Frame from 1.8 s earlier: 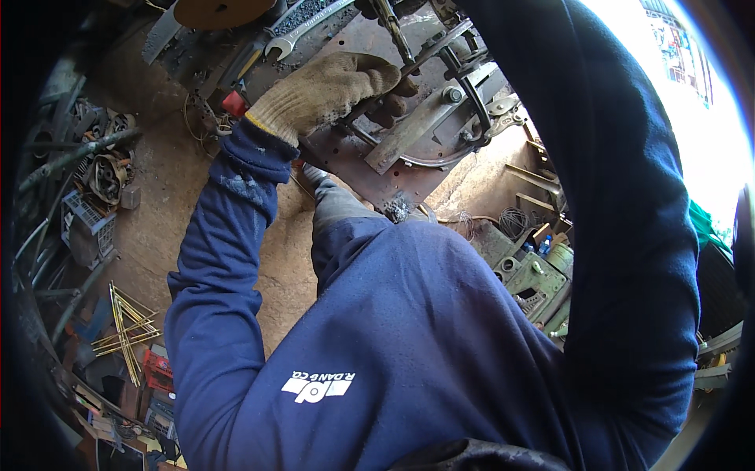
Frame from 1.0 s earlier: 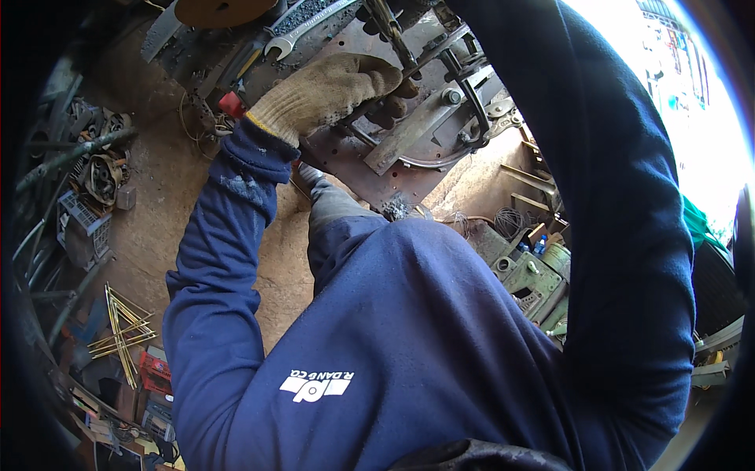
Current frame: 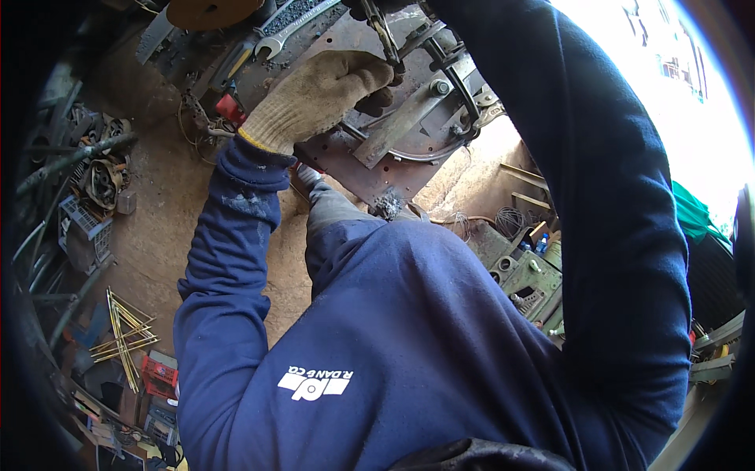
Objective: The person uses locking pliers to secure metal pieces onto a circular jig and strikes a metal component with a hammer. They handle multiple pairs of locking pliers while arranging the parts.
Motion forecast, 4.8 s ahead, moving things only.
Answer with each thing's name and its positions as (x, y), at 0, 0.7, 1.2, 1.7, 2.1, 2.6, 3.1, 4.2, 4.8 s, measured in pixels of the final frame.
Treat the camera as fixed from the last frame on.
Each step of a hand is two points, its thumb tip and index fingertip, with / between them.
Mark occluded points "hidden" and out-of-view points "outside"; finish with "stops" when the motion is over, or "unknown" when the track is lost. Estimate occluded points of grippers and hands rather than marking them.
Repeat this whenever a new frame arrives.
silver locking pliers: (379, 24) (375, 24) (370, 25) (363, 23) (361, 20) (353, 24) (361, 23) (364, 24) (368, 24)
right hand: (346, 7)/outside (329, 9)/outside outside outside (311, 10)/outside (327, 31)/(261, 3) (326, 19)/outside outside outside

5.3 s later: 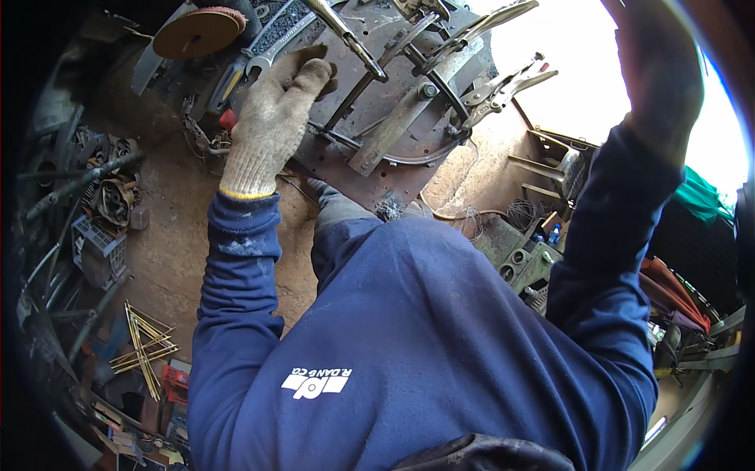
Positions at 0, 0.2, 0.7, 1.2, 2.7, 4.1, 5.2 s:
dark steel locking pliers: (474, 31) (474, 31) (474, 31) (474, 31) (474, 31) (474, 31) outside
left hand: (329, 63)/(325, 60) (338, 81)/(331, 68) (355, 107)/(345, 92) (304, 94)/(309, 78) (450, 161)/(458, 139) (418, 111)/(390, 99) outside

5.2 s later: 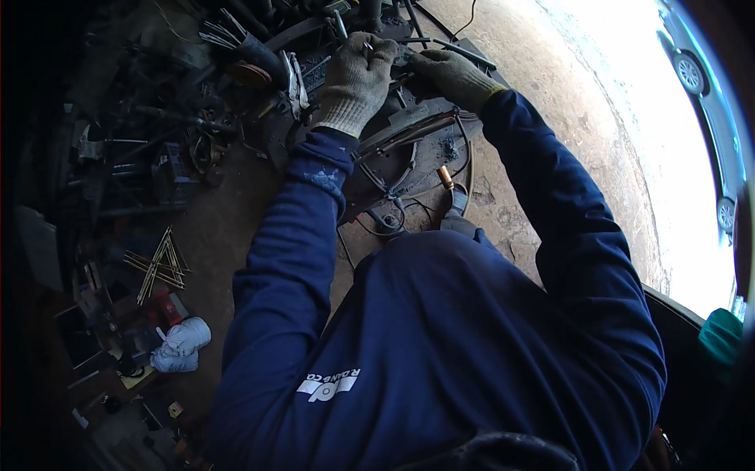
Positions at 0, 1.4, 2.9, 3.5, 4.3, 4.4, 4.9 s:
dark steel locking pliers: (380, 54) (412, 59) (367, 75) (365, 75) (397, 86) (398, 87) (375, 109)
left hand: (393, 47)/(380, 51) (422, 57)/(389, 52) (376, 86)/(368, 62) (387, 104)/(387, 89) (396, 107)/(403, 99) (392, 107)/(398, 99) (315, 127)/(315, 124)
right hand: (408, 58)/(401, 65) (403, 46)/(392, 77) (385, 42)/(371, 65) (372, 76)/(370, 33) (377, 57)/(426, 47) (380, 59)/(427, 48) (399, 66)/(426, 51)

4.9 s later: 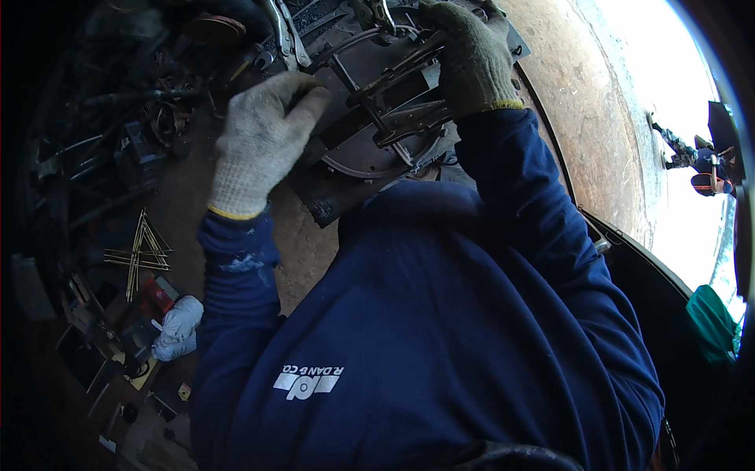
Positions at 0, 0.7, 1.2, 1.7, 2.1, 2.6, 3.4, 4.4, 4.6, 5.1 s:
dark steel locking pliers: (407, 65) (407, 59) (409, 56) (409, 54) (411, 53) (435, 36) (419, 18) (397, 22) (403, 12) outside
left hand: (325, 91)/(319, 84) (349, 66)/(335, 86) (345, 62)/(337, 88) (344, 66)/(339, 93) (345, 72)/(336, 79) (422, 52)/(400, 41) (443, 19)/(413, 19) outside (426, 4)/outside (415, 51)/(426, 19)
right hand: (437, 12)/outside (426, 11)/outside outside (432, 4)/(434, 4) (431, 13)/(436, 15) outside/(437, 11) (450, 8)/(426, 13) (443, 8)/outside (441, 17)/outside outside

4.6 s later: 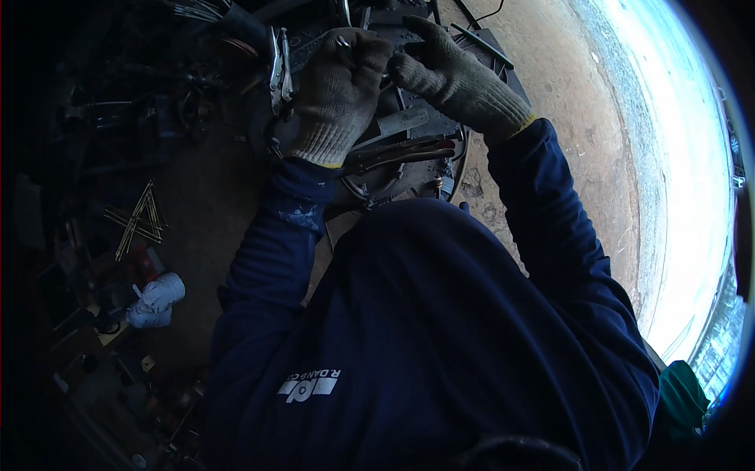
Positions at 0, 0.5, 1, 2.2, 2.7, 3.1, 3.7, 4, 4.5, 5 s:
dark steel locking pliers: (368, 64) (376, 42) (410, 49) (399, 64) (413, 63) (402, 72) (410, 77) (408, 74) (388, 95) (373, 100)
left hand: (388, 57)/(378, 46) (387, 97)/(404, 67) (394, 76)/(415, 61) (395, 101)/(418, 38) (407, 116)/(421, 80) (406, 114)/(404, 105) (402, 114)/(414, 96) (404, 110)/(422, 90) (358, 95)/(365, 71) (318, 111)/(317, 116)
right hand: (389, 71)/(401, 30) (342, 46)/(390, 13) (446, 0)/(387, 36) (355, 95)/(423, 18) (364, 71)/(441, 40) (356, 59)/(438, 37) (363, 68)/(417, 46) (368, 70)/(409, 50) (364, 71)/(412, 51) (367, 65)/(414, 44)

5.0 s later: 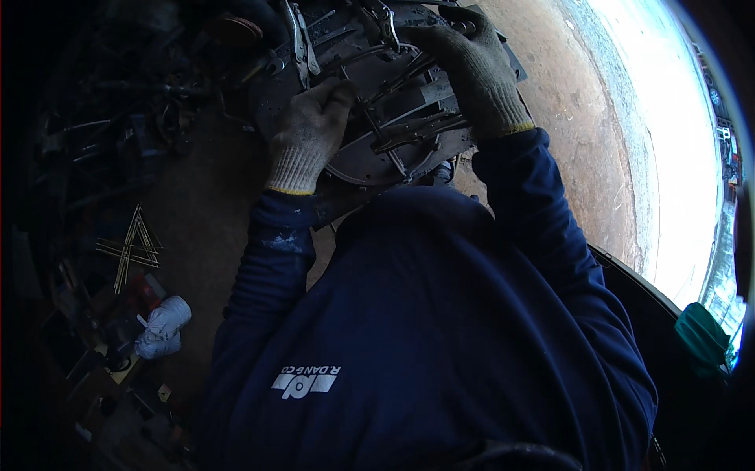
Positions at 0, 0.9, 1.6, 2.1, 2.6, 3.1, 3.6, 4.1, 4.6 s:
dark steel locking pliers: (415, 67) (414, 64) (427, 61) (431, 49) (429, 45) (425, 45) (433, 42) (444, 35) (435, 37)
left hand: (349, 84)/(340, 92) (327, 100)/(329, 96) (418, 76)/(414, 51) (436, 70)/(440, 60) (432, 73)/(441, 58) (426, 73)/(440, 64) (422, 77)/(442, 66) (443, 71)/(435, 68) (445, 75)/(434, 72)
right hand: (418, 30)/(447, 15) (415, 26)/(448, 16) (416, 31)/(434, 15) (413, 6)/(449, 5) (416, 12)/(425, 6) (406, 9)/(414, 8) (425, 12)/(441, 6) outside/(456, 24) (446, 31)/(447, 35)

